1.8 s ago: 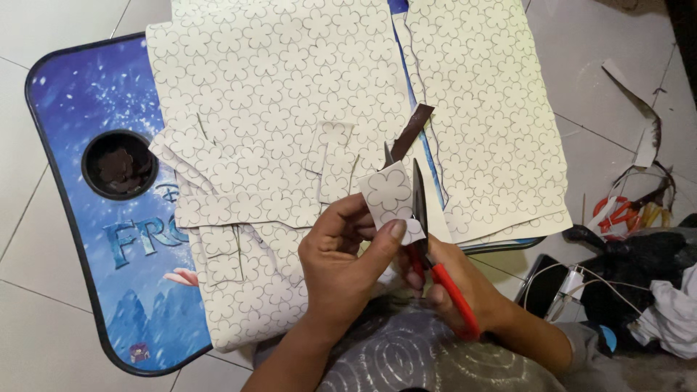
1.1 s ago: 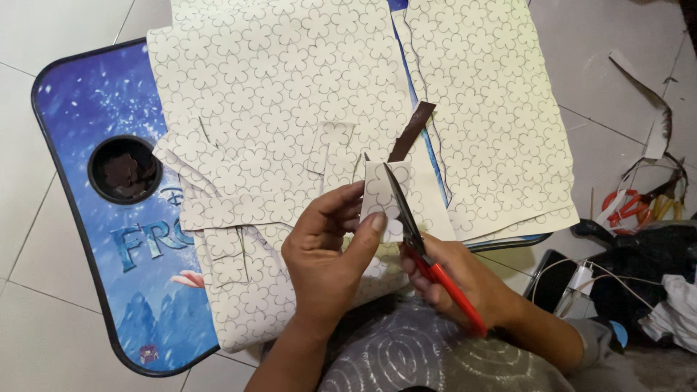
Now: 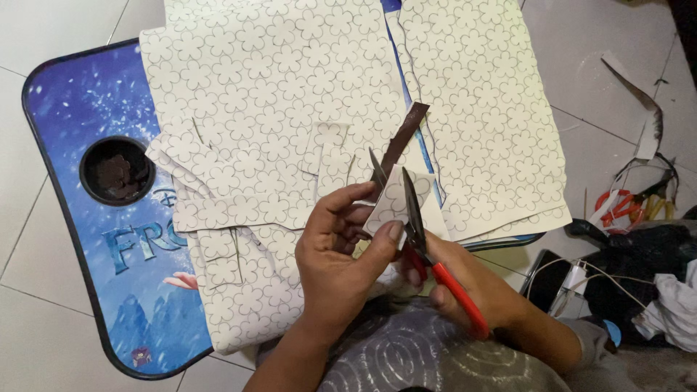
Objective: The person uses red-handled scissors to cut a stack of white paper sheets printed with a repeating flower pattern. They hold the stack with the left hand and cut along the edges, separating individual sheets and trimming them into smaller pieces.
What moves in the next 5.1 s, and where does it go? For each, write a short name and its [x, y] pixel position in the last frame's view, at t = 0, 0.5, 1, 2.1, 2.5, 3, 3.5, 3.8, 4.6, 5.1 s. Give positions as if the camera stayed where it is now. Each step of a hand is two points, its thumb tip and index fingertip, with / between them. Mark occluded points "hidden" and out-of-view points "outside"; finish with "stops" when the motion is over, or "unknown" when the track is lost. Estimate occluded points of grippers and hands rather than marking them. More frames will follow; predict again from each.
small flower-patterned paper piece: [395, 204] [400, 203] [396, 206] [403, 213] [403, 215] [395, 217] [389, 214] [400, 215] [412, 210] [411, 208]
left hand: [394, 228]/[369, 188] [388, 227]/[362, 184] [373, 221]/[347, 181] [387, 225]/[358, 180] [387, 228]/[351, 178] [377, 224]/[340, 174] [368, 214]/[336, 172] [382, 217]/[357, 178] [405, 238]/[385, 209] [395, 233]/[387, 217]
right hand: [442, 290]/[394, 254] [443, 288]/[407, 270] [439, 293]/[414, 281] [443, 298]/[399, 269] [444, 296]/[413, 280] [439, 301]/[417, 285] [435, 297]/[419, 287] [452, 297]/[395, 263] [456, 296]/[401, 271] [451, 295]/[404, 273]

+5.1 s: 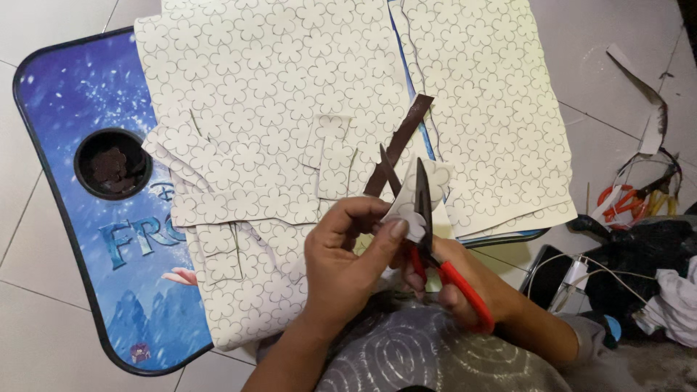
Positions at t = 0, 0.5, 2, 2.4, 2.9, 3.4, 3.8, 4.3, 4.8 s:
small flower-patterned paper piece: [414, 203] [415, 204] [421, 213] [417, 215] [405, 220] [405, 210] [414, 217] [400, 211] [385, 208]
left hand: [398, 228]/[390, 212] [408, 234]/[398, 219] [406, 233]/[394, 208] [395, 229]/[380, 203] [380, 221]/[366, 195] [396, 221]/[372, 180] [410, 228]/[388, 184] [398, 222]/[374, 181] [381, 214]/[356, 176]
right hand: [455, 291]/[406, 269] [453, 297]/[396, 245] [462, 296]/[406, 254] [457, 292]/[418, 274] [452, 295]/[420, 281] [445, 288]/[411, 270] [462, 295]/[408, 251] [458, 290]/[423, 275] [455, 290]/[426, 281]

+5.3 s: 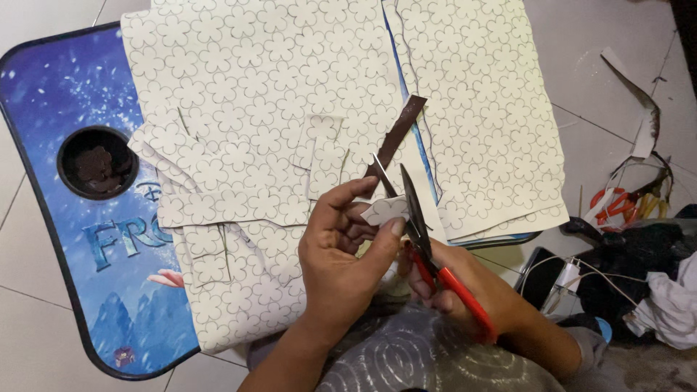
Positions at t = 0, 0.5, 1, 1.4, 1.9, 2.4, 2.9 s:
left hand: [395, 226]/[371, 182] [393, 228]/[368, 184] [386, 224]/[361, 183] [378, 222]/[354, 183] [372, 220]/[345, 182] [373, 217]/[350, 180] [382, 222]/[364, 200]
right hand: [447, 298]/[403, 269] [453, 297]/[414, 278] [450, 298]/[414, 279] [446, 296]/[422, 287] [446, 301]/[431, 291] [444, 299]/[425, 289] [447, 305]/[405, 282]

